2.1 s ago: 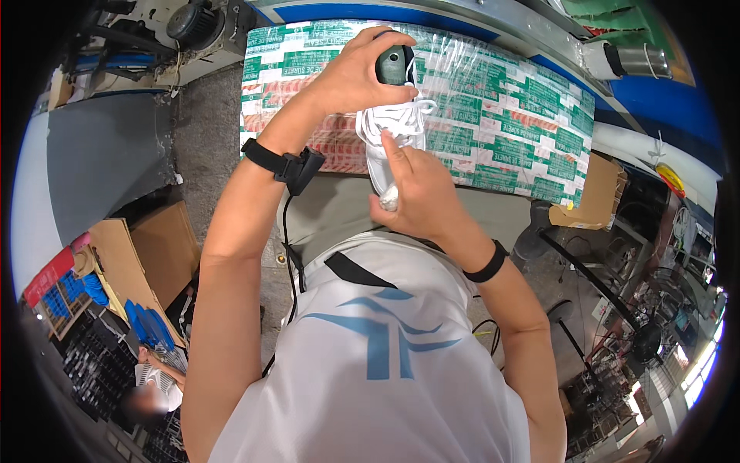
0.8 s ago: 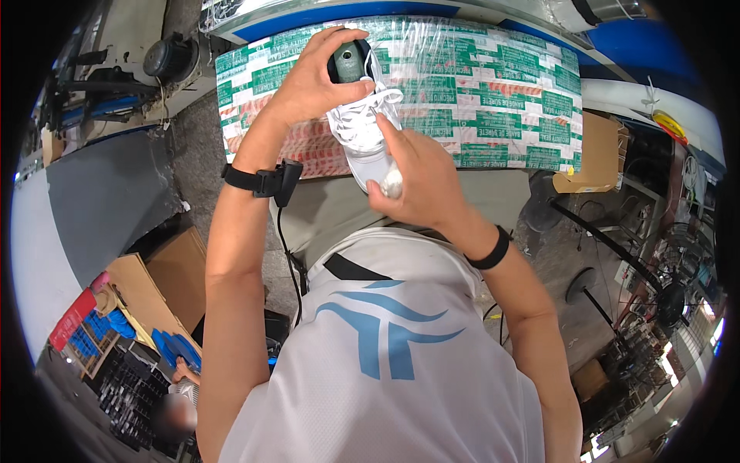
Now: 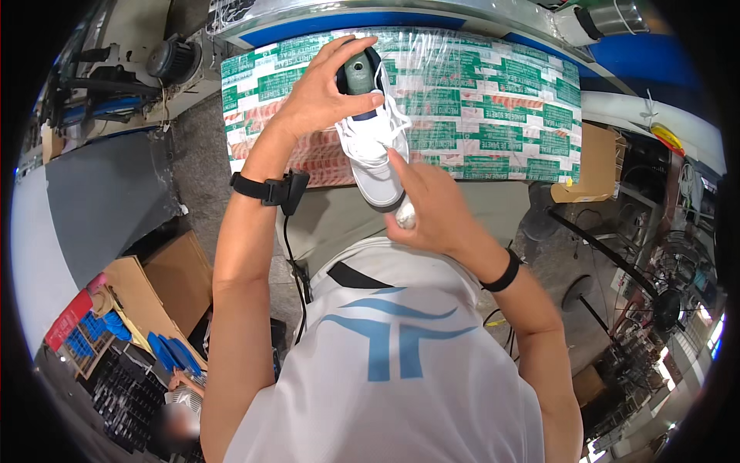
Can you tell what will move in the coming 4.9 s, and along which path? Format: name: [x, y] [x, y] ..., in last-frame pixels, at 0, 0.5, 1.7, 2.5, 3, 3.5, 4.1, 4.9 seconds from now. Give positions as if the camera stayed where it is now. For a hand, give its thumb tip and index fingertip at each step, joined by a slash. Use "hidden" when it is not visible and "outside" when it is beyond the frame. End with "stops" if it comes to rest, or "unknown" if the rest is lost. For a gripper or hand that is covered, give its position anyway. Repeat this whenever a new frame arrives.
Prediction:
white sneaker with green last: [373, 130] [335, 125] outside hidden hidden hidden hidden hidden
white sneaker with green last: hidden outside outside outside [382, 121] [366, 127] stops
lace hook tool with white handle: [405, 212] hidden [430, 121] [431, 117] [444, 108] [385, 176] [379, 177] [450, 230]
left hand: [377, 103]/[373, 41] [321, 121]/[308, 110] outside outside [360, 119]/[305, 91] [377, 105]/[376, 53] [372, 100]/[382, 44] [370, 99]/[364, 36]
right hand: [388, 216]/[391, 148] [369, 177]/[384, 119] [422, 119]/[429, 97] [421, 115]/[431, 96] [433, 105]/[443, 76] [379, 176]/[373, 116] [354, 204]/[350, 144] [431, 233]/[429, 162]

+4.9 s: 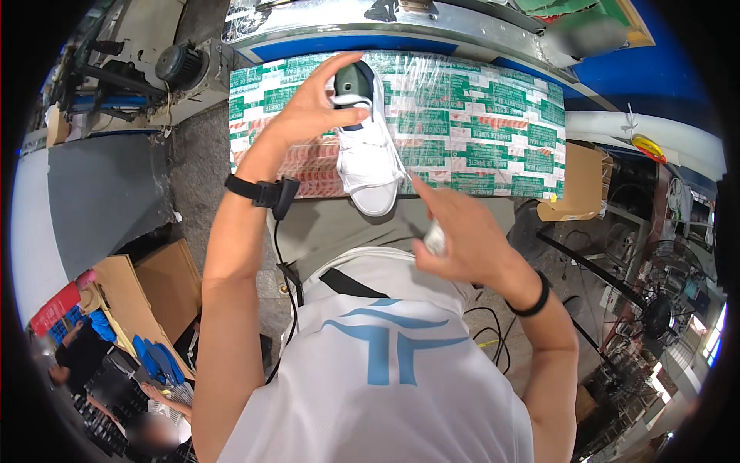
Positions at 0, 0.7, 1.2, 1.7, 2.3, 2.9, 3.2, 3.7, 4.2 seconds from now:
white sneaker with green last: [365, 139] [370, 142] [370, 141] [366, 144] [367, 144] [368, 144] [367, 145] [361, 142] [315, 132]
lace hook tool with white handle: [435, 236] [414, 216] [376, 203] [379, 205] [398, 205] [402, 212] [394, 215] [396, 223] [356, 199]
left hand: [365, 115]/[363, 58] [380, 117]/[372, 61] [385, 118]/[381, 63] [382, 118]/[380, 64] [379, 117]/[378, 63] [380, 118]/[379, 62] [381, 119]/[379, 63] [366, 120]/[368, 60] [309, 124]/[302, 123]
right hand: [418, 239]/[416, 173] [399, 219]/[402, 155] [362, 203]/[367, 144] [366, 212]/[372, 149] [383, 210]/[393, 149] [386, 216]/[396, 155] [378, 214]/[391, 151] [379, 225]/[387, 161] [342, 210]/[339, 160]

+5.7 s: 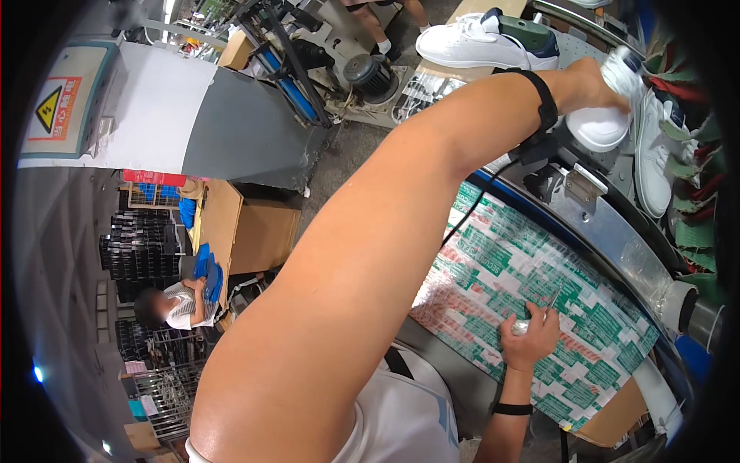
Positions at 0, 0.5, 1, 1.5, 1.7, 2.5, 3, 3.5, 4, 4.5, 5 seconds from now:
white sneaker with green last: [606, 104] [506, 68] [436, 283] [423, 304] [423, 299] [425, 304] [427, 300] [424, 308] stops
lace hook tool with white handle: [523, 325] [516, 307] [524, 312] [415, 333] [414, 334] [404, 357] [396, 338] [447, 347] [429, 381] [434, 348] [413, 396]
left hand: [596, 79]/[578, 63] [473, 87]/[508, 30] [435, 291]/[424, 245] [435, 274]/[459, 226] [439, 273]/[467, 230] [441, 271]/[466, 224] [442, 267]/[466, 224] [441, 282]/[469, 224] [443, 271]/[463, 228] [449, 281]/[467, 230] [449, 278]/[469, 232]
right hand: [512, 307]/[526, 294] [514, 299]/[529, 294] [513, 304]/[542, 286] [413, 326]/[426, 289] [410, 328]/[423, 290] [394, 350]/[416, 309] [385, 343]/[406, 304] [422, 348]/[450, 306] [416, 378]/[444, 333] [420, 346]/[448, 307] [403, 388]/[433, 354]

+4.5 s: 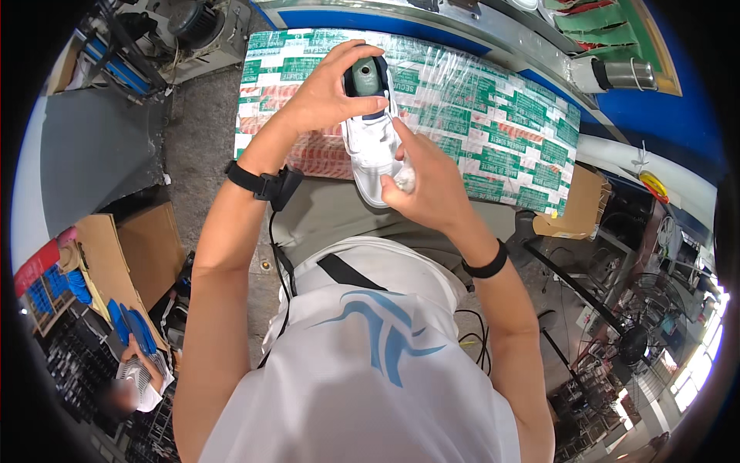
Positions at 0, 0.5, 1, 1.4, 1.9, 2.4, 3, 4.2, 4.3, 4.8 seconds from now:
white sneaker with green last: [372, 133] [373, 133] [371, 130] [371, 132] [372, 133] [371, 132] [373, 134] outside outside outside
lace hook tool with white handle: [405, 177] [416, 243] [369, 189] [388, 214] [402, 223] [412, 215] [399, 221] [438, 141] [441, 142] [431, 144]
left hand: [383, 106]/[381, 56] [382, 103]/[384, 56] [384, 105]/[385, 56] [381, 106]/[385, 57] [379, 104]/[384, 56] [376, 102]/[382, 54] [374, 106]/[378, 54] outside outside outside
right hand: [388, 186]/[397, 125] [396, 247]/[409, 179] [351, 202]/[363, 136] [376, 220]/[378, 155] [378, 231]/[384, 163] [394, 219]/[408, 155] [383, 219]/[399, 156] [428, 136]/[441, 114] [429, 137]/[442, 117] [422, 140]/[436, 121]

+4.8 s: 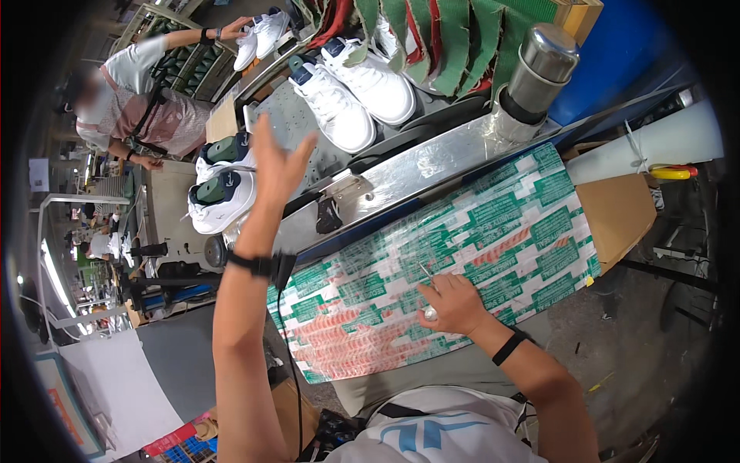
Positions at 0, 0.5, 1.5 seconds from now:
white sneaker with green last: [332, 106] [301, 109] [364, 329]
left hand: [307, 137]/[262, 118] [290, 95]/[299, 97] [356, 332]/[347, 325]

